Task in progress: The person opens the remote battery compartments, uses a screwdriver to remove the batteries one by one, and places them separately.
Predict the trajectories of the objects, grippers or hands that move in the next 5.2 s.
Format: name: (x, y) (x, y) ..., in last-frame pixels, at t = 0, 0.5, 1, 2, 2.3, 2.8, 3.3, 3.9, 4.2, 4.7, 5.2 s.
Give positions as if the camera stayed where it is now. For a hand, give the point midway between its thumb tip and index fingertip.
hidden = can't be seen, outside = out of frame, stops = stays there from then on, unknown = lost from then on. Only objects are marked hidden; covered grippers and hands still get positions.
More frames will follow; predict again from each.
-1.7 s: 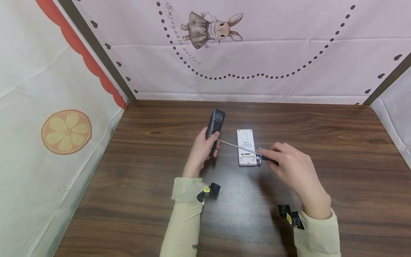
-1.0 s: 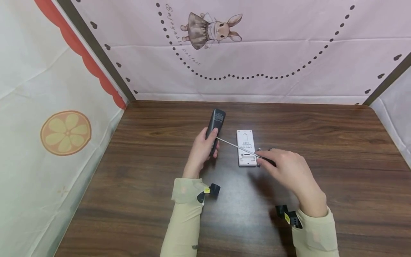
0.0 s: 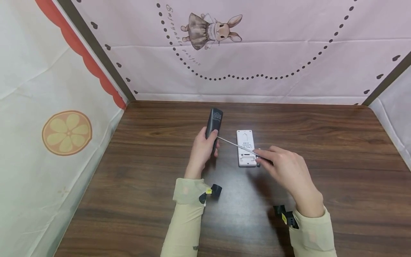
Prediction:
black remote control: (213, 131) (214, 130) (217, 131) (220, 129) (219, 128) (213, 123) (211, 122) (210, 120) (212, 121) (207, 120) (211, 122)
long screwdriver with black handle: (250, 151) (250, 150) (252, 155) (255, 153) (255, 153) (254, 151) (255, 150) (251, 160) (250, 163) (249, 159) (250, 159)
left hand: (208, 130) (209, 129) (210, 134) (215, 132) (212, 130) (205, 123) (204, 122) (210, 124) (212, 123) (205, 120) (209, 122)
right hand: (247, 156) (247, 156) (247, 159) (253, 159) (255, 159) (253, 157) (253, 156) (251, 167) (250, 170) (250, 166) (253, 167)

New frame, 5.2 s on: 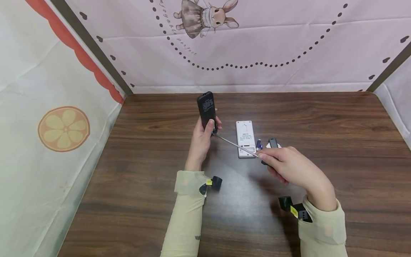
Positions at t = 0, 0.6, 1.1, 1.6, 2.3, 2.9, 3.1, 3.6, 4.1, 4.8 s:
black remote control: (208, 115) (207, 114) (206, 113) (206, 113) (202, 111) (197, 110) (193, 110) (190, 110) (186, 112) (213, 121)
long screwdriver with black handle: (249, 151) (245, 151) (246, 150) (247, 151) (247, 150) (244, 149) (241, 149) (239, 148) (238, 147) (259, 139)
left hand: (205, 115) (205, 117) (203, 114) (203, 112) (197, 110) (194, 109) (192, 108) (187, 109) (184, 110) (206, 117)
right hand: (251, 160) (245, 159) (250, 160) (250, 159) (253, 161) (248, 159) (248, 159) (243, 157) (243, 158) (259, 148)

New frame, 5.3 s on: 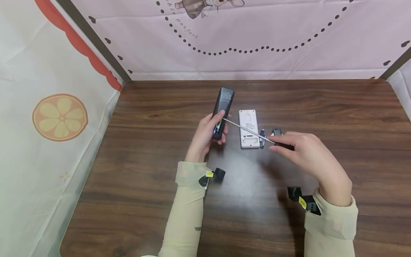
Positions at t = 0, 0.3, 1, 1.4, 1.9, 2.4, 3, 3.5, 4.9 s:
black remote control: (222, 113) (223, 114) (223, 115) (225, 115) (229, 123) (231, 125) (232, 124) (234, 125) (231, 122)
long screwdriver with black handle: (262, 137) (262, 138) (262, 136) (262, 141) (265, 141) (269, 145) stops
left hand: (217, 113) (219, 116) (218, 114) (222, 119) (221, 123) (225, 127) (226, 125) stops
right hand: (261, 144) (260, 144) (262, 143) (261, 147) (265, 147) (270, 152) (270, 152) (271, 153) (269, 150)

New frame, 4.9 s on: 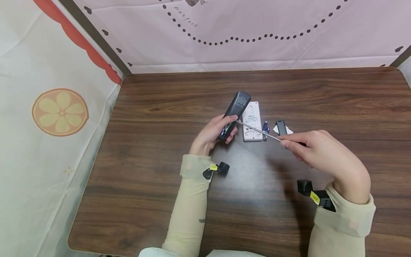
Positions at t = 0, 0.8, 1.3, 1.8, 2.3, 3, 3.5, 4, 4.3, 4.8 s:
left hand: (229, 119) (229, 119) (229, 119) (229, 119) (229, 116) (220, 108) (227, 117) stops

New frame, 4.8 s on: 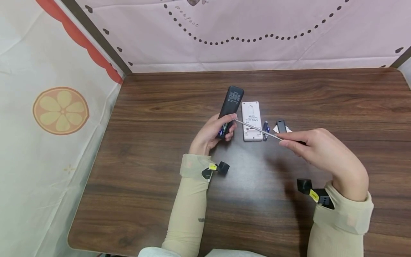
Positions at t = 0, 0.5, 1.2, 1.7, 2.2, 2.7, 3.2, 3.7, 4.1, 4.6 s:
black remote control: (229, 112) (223, 106) (226, 105) (229, 105) (227, 105) (223, 104) (218, 103) (221, 103) stops
long screwdriver with black handle: (272, 135) (272, 129) (272, 131) (276, 133) (274, 133) (268, 132) (261, 129) stops
left hand: (228, 116) (218, 106) (219, 102) (223, 104) (220, 103) (218, 102) (213, 101) (215, 102) (216, 102) (223, 111)
right hand: (272, 141) (273, 137) (276, 139) (279, 141) (277, 141) (270, 141) (263, 139) (262, 138) (264, 138) (260, 140)

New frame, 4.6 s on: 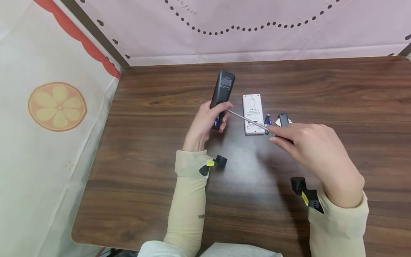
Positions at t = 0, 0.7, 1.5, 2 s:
black remote control: (222, 100) (230, 106) (230, 105) (225, 104)
long screwdriver with black handle: (263, 127) (275, 128) (276, 124) (291, 114)
right hand: (261, 135) (274, 135) (279, 132) (288, 121)

